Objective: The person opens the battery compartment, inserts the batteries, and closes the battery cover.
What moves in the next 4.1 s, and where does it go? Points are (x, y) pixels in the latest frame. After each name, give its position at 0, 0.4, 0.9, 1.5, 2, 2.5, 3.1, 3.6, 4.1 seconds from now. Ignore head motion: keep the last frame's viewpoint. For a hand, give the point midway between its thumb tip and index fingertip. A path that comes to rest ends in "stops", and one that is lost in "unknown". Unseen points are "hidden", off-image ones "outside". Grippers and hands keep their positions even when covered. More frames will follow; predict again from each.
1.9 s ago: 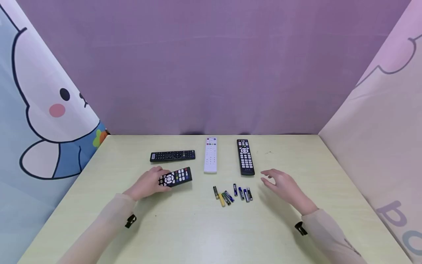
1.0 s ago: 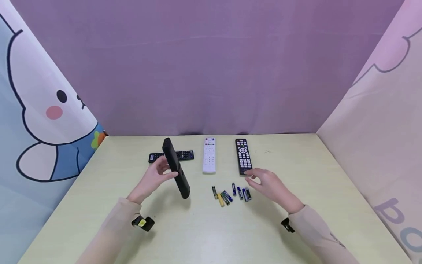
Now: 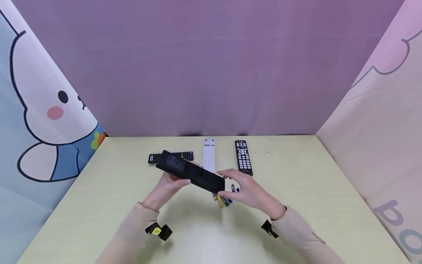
large black remote control: (191, 172) (196, 173) (196, 171) (198, 170) (201, 175) (202, 177) (201, 175) (197, 174) (191, 173)
black battery cover: (212, 181) (217, 184) (218, 182) (219, 182) (219, 186) (221, 186) (222, 182) (236, 174) (263, 168)
left hand: (191, 172) (194, 171) (178, 155) (181, 155) (187, 159) (189, 160) (185, 158) (182, 158) (175, 158)
right hand: (218, 184) (214, 186) (213, 186) (209, 184) (210, 189) (212, 189) (216, 180) (231, 170) (258, 162)

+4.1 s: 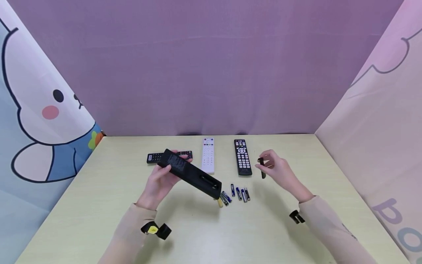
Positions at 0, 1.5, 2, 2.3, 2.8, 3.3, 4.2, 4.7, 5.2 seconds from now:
large black remote control: (190, 174) (182, 173) stops
black battery cover: (262, 168) (278, 188) stops
black and gold battery: (247, 194) (247, 194) (247, 194) (247, 194) (247, 194) (248, 194) (249, 190) (248, 181) (238, 178)
left hand: (173, 158) (163, 158) stops
right hand: (257, 162) (268, 183) (270, 180) (266, 179) (251, 187) (245, 190) (246, 188) (246, 179) (241, 175)

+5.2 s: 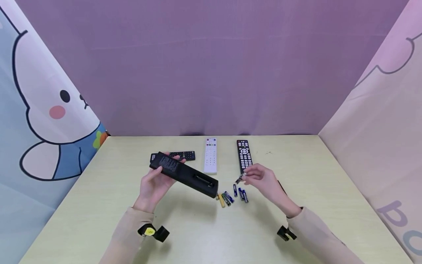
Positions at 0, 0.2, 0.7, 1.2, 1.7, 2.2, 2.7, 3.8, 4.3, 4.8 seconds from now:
large black remote control: (185, 175) (185, 175) (188, 175) (189, 176) (191, 177) (193, 176) (194, 177) (195, 177) (192, 177) (188, 177)
black and gold battery: (240, 178) (237, 178) (225, 179) (216, 180) (211, 182) (214, 187) hidden hidden (210, 185) (207, 186)
left hand: (164, 160) (165, 160) (168, 160) (169, 160) (173, 161) (174, 160) (174, 159) (175, 159) (172, 159) (168, 159)
right hand: (243, 175) (240, 175) (228, 175) (218, 175) (209, 180) (204, 190) (204, 190) (208, 190) (216, 184) (238, 181)

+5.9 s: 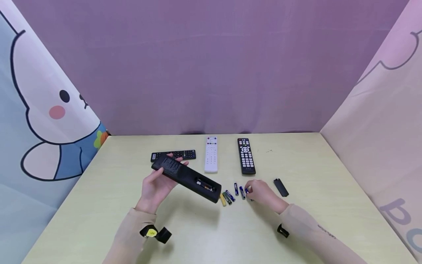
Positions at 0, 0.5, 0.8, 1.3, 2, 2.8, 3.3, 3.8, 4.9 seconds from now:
large black remote control: (187, 177) (188, 178) (188, 178) (188, 178) (189, 178) (192, 177) (193, 178) (193, 179) (194, 184)
black and gold battery: (205, 186) (206, 186) (207, 186) (207, 186) (207, 186) (210, 186) (212, 186) (211, 188) (210, 194)
blue and silver battery: (248, 193) (249, 189) (247, 182) (240, 177) (229, 179) (219, 184) (215, 183) (213, 185) (211, 191)
right hand: (245, 193) (245, 188) (245, 180) (243, 177) (235, 179) (225, 187) (221, 187) (220, 187) (217, 192)

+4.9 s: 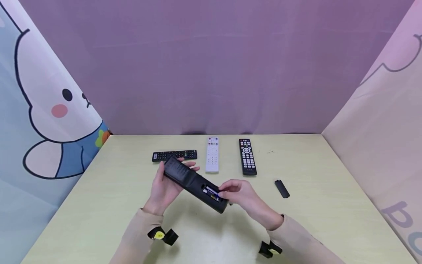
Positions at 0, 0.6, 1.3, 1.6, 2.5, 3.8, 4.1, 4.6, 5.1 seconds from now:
large black remote control: (195, 184) (194, 186) (191, 185) (189, 185) (185, 184) (186, 185) (188, 185) (191, 183) (193, 183)
black battery cover: (282, 188) (282, 188) (282, 188) (282, 188) (281, 188) (265, 178) (253, 180) (235, 186) (227, 186)
black and gold battery: (211, 195) (211, 197) (206, 197) (202, 197) (199, 197) (200, 196) (202, 196) (205, 195) (208, 194)
blue and silver battery: (212, 191) (212, 194) (209, 195) (205, 195) (202, 194) (202, 194) (205, 194) (208, 192) (211, 192)
left hand: (171, 160) (167, 159) (165, 157) (163, 157) (160, 157) (161, 157) (162, 157) (166, 156) (168, 156)
right hand: (218, 193) (217, 197) (237, 183) (259, 176) (277, 184) (264, 172) (253, 174) (235, 179) (226, 184)

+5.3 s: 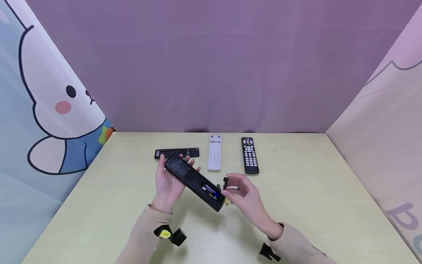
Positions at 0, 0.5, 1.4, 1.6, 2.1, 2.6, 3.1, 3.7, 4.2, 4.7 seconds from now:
large black remote control: (194, 182) (193, 183) (195, 184) (199, 185) (201, 185) (199, 185) (197, 181) (199, 176) (198, 175) (176, 166)
black battery cover: (224, 186) (218, 190) (211, 193) (214, 197) (216, 200) (215, 199) (213, 194) (215, 192) (215, 193) hidden
left hand: (170, 155) (170, 155) (172, 153) (174, 154) (177, 154) (175, 154) (170, 154) (184, 155) (190, 163) (170, 154)
right hand: (224, 184) (216, 188) (207, 188) (208, 186) (209, 185) (209, 185) (209, 193) (211, 190) (211, 190) (226, 191)

